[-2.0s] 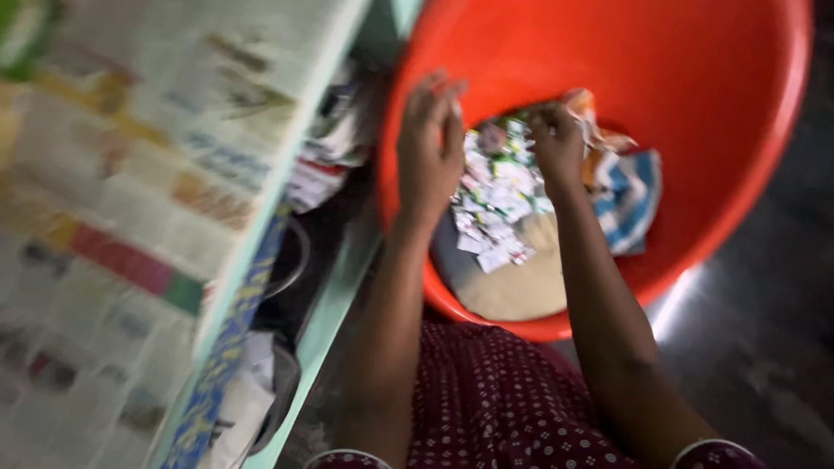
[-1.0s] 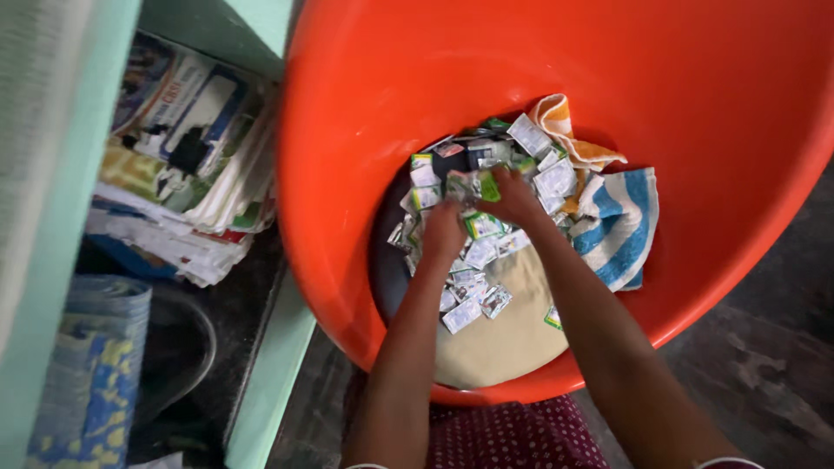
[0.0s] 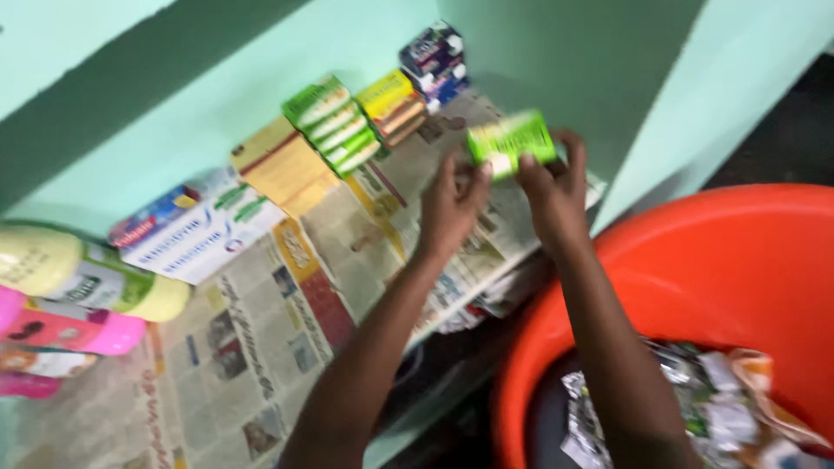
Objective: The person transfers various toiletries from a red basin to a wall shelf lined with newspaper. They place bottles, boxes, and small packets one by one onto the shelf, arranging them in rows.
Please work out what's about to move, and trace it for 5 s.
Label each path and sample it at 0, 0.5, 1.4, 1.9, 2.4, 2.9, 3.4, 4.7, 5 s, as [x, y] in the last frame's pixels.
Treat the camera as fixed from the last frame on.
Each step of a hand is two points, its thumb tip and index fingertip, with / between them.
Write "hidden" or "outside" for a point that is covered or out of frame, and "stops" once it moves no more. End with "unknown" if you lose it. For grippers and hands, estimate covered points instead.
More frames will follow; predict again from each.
green soap box: [511, 145] [416, 34] [438, 35] [421, 30] [336, 98] hidden hidden [299, 101] [299, 101]
blue and white Dettol soap box: hidden hidden hidden hidden hidden hidden hidden [598, 325] [459, 156]
small dark soap box: [558, 152] [545, 146] [523, 134] [434, 44] [399, 76] stops
left hand: [486, 172]/[463, 145] [407, 96]/[403, 43] [425, 71]/[414, 35] [419, 57]/[402, 27] [326, 127]/[314, 103] [537, 259]/[534, 244] [614, 418]/[615, 412] [577, 320]/[560, 304] [453, 188]/[437, 166]
right hand: [527, 162]/[550, 137] [450, 56]/[450, 28] [505, 135]/[502, 113] [441, 62]/[446, 16] [374, 120]/[353, 86] [584, 284]/[580, 272] [618, 422]/[614, 419] [618, 366]/[640, 328] [479, 166]/[496, 144]

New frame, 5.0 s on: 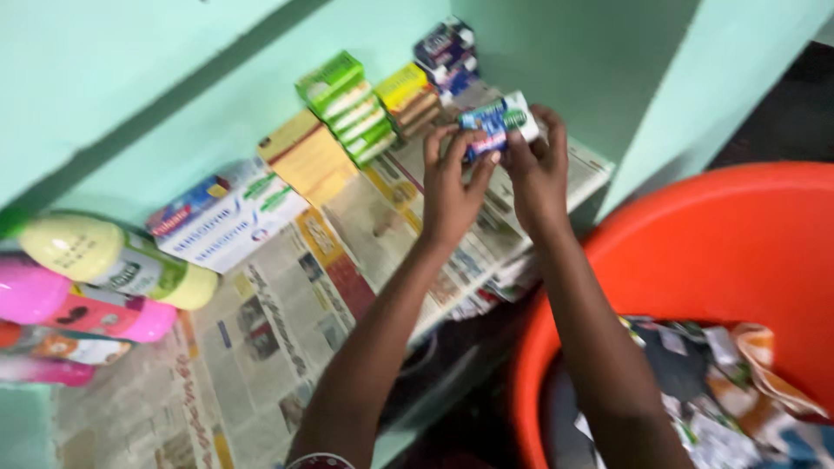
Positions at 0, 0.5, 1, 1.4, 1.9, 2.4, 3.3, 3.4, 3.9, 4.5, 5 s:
blue and white Dettol soap box: [496, 126] [442, 21] hidden hidden hidden hidden hidden hidden hidden hidden hidden
pile of small sachets: [684, 397] [684, 397] [684, 397] [684, 397] [668, 355] [678, 366] [679, 426] [675, 421] [666, 418] [665, 412] [655, 431]
left hand: [491, 158]/[475, 136] [446, 79]/[442, 36] [559, 154]/[554, 139] [602, 326]/[605, 309] [628, 350]/[622, 328] [624, 373]/[627, 359] [610, 462]/[609, 440] [607, 467]/[613, 459] [610, 449]/[618, 442] [662, 462]/[670, 453] outside
right hand: [516, 137]/[532, 114] [463, 25]/[462, 4] [632, 193]/[632, 184] [656, 353]/[664, 339] [634, 348]/[630, 332] [668, 376]/[679, 356] [625, 456]/[616, 429] [652, 457]/[639, 424] outside outside/[741, 457] outside

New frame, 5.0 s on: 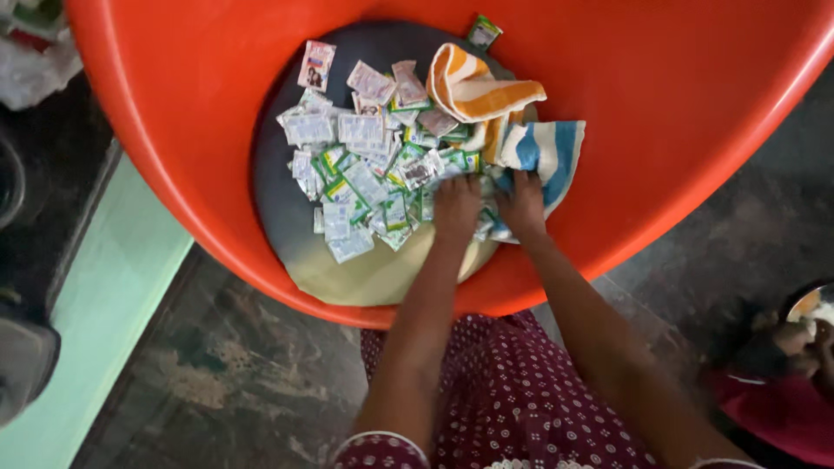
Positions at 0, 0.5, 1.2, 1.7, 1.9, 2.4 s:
orange Lux soap box: hidden [379, 217] [235, 275] outside outside hidden
blue and white striped towel: [545, 163] [421, 187] [462, 141] stops
orange and white striped towel: [480, 94] [465, 88] [399, 99] stops
left hand: [471, 192]/[469, 180] [385, 235]/[373, 212] [247, 299]/[269, 266] outside outside unknown
right hand: [491, 188]/[509, 163] [438, 176]/[427, 145] [236, 291]/[232, 243] outside outside unknown

